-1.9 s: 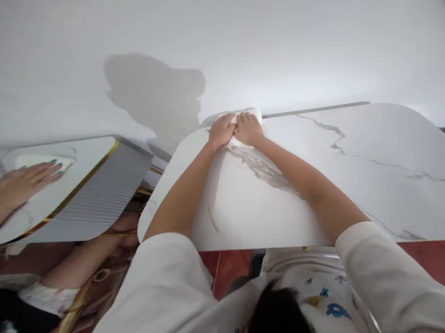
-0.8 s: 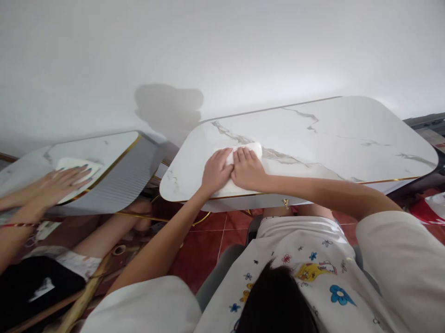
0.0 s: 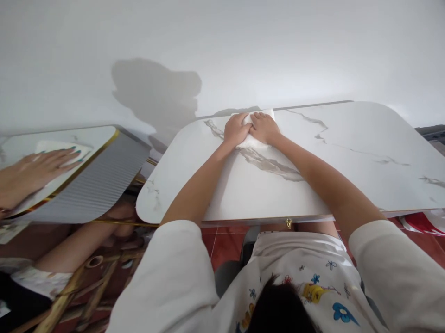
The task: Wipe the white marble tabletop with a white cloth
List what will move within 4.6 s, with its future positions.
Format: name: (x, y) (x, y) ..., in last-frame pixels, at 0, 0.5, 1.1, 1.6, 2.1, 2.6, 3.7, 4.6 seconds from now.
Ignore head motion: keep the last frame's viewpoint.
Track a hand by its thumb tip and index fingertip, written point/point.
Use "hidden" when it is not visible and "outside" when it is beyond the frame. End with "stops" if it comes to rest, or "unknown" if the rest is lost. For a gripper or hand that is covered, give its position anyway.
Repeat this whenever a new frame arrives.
white cloth: (254, 128) (254, 118) (256, 135) (251, 181) (294, 186) (287, 137) (279, 116) (285, 179)
left hand: (248, 125)/(251, 115) (249, 112)/(253, 105) (250, 131)/(253, 121) (245, 174)/(248, 156) (291, 180)/(292, 161) (282, 132)/(284, 125) (278, 112)/(280, 103) (280, 174)/(279, 156)
right hand: (251, 126)/(251, 118) (252, 111)/(252, 110) (254, 133)/(254, 121) (249, 179)/(250, 158) (293, 184)/(287, 161) (284, 135)/(281, 123) (277, 111)/(277, 105) (284, 176)/(281, 157)

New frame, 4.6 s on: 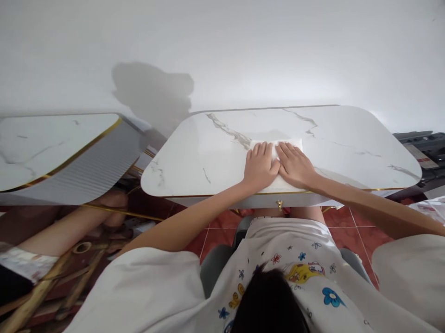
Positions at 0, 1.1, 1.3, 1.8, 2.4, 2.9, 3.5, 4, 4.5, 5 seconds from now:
white cloth: (277, 166) (304, 128) (300, 116) (299, 111) (303, 127) (308, 161) (349, 167) (337, 136) (321, 117) (317, 114)
left hand: (273, 160)/(273, 145) (303, 120)/(303, 114) (301, 111)/(300, 107) (299, 105)/(298, 102) (303, 122)/(302, 116) (306, 156)/(308, 142) (352, 160)/(349, 146) (341, 128)/(338, 124) (326, 110)/(325, 104) (322, 109)/(323, 101)
right hand: (276, 162)/(274, 147) (302, 122)/(297, 113) (299, 112)/(295, 106) (298, 106)/(295, 102) (301, 124)/(299, 115) (309, 159)/(301, 143) (354, 164)/(343, 145) (342, 128)/(334, 118) (325, 109)/(321, 104) (322, 106)/(318, 101)

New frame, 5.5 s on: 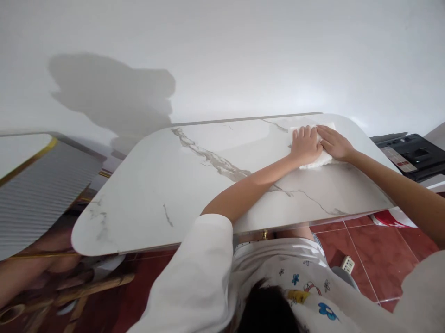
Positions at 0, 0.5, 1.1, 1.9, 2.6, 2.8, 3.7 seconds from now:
white cloth: (314, 146) (330, 180) (363, 176) (344, 136) (325, 120) (325, 122) (363, 173)
left hand: (318, 142)/(317, 130) (336, 177)/(330, 157) (374, 170)/(368, 157) (350, 131)/(347, 121) (330, 114)/(328, 107) (332, 120)/(330, 110) (374, 171)/(369, 155)
right hand: (319, 139)/(312, 127) (336, 172)/(325, 155) (371, 167)/(361, 152) (349, 127)/(342, 119) (332, 113)/(326, 107) (333, 117)/(329, 110) (375, 169)/(362, 152)

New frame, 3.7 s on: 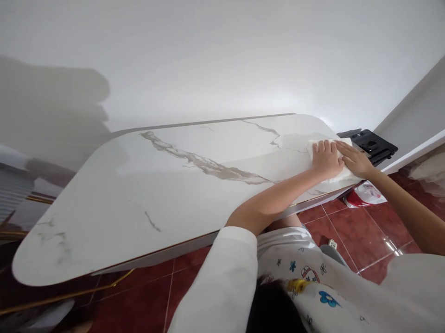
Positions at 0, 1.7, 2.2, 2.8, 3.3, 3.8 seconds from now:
white cloth: (333, 160) (121, 168) (146, 139) (134, 156) (95, 211) (99, 228)
left hand: (340, 157)/(335, 145) (103, 158)/(112, 146) (130, 132)/(134, 124) (111, 148)/(108, 140) (64, 206)/(57, 191) unknown
right hand: (341, 156)/(330, 144) (101, 167)/(117, 147) (134, 134)/(146, 124) (116, 154)/(130, 137) (67, 216)/(89, 183) (77, 229)/(94, 197)

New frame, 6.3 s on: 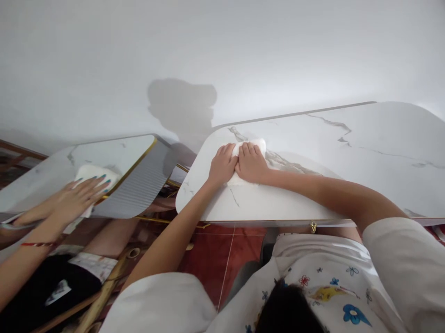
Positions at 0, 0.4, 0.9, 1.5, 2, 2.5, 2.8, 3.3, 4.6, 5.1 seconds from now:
white cloth: (244, 162) (239, 190) (273, 186) (270, 134) (270, 123) (269, 128) (271, 147) (264, 184) (292, 121) (291, 119)
left hand: (234, 155)/(237, 145) (230, 183)/(229, 168) (265, 176)/(263, 161) (268, 128)/(267, 120) (266, 115)/(267, 111) (267, 123)/(268, 115) (265, 142)/(266, 132) (262, 176)/(262, 160) (291, 117)/(293, 107) (290, 114)/(291, 109)
right hand: (237, 160)/(240, 145) (234, 191)/(234, 171) (268, 184)/(267, 164) (267, 133)/(267, 125) (267, 117)/(269, 116) (269, 126)/(270, 118) (267, 146)/(268, 133) (263, 183)/(265, 163) (296, 114)/(290, 117) (292, 111)/(289, 113)

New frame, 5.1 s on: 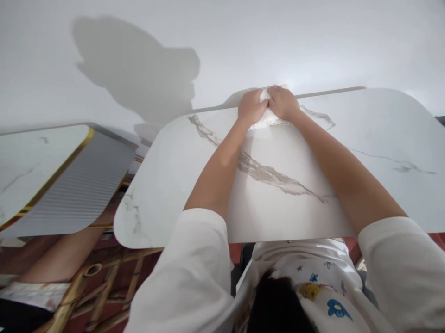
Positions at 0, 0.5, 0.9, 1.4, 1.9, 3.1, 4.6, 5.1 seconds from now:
white cloth: (268, 106) (271, 125) (268, 160) (293, 190) (317, 163) (294, 103) (308, 189) (341, 178)
left hand: (267, 100)/(269, 93) (266, 120)/(268, 105) (263, 156)/(266, 138) (290, 185)/(290, 160) (310, 158)/(314, 140) (299, 95)/(298, 85) (303, 184)/(303, 160) (341, 170)/(341, 151)
right hand: (269, 96)/(266, 98) (271, 117)/(268, 107) (267, 153)/(263, 138) (298, 181)/(287, 160) (316, 153)/(304, 141) (302, 94)/(294, 90) (310, 180)/(297, 160) (347, 165)/(331, 147)

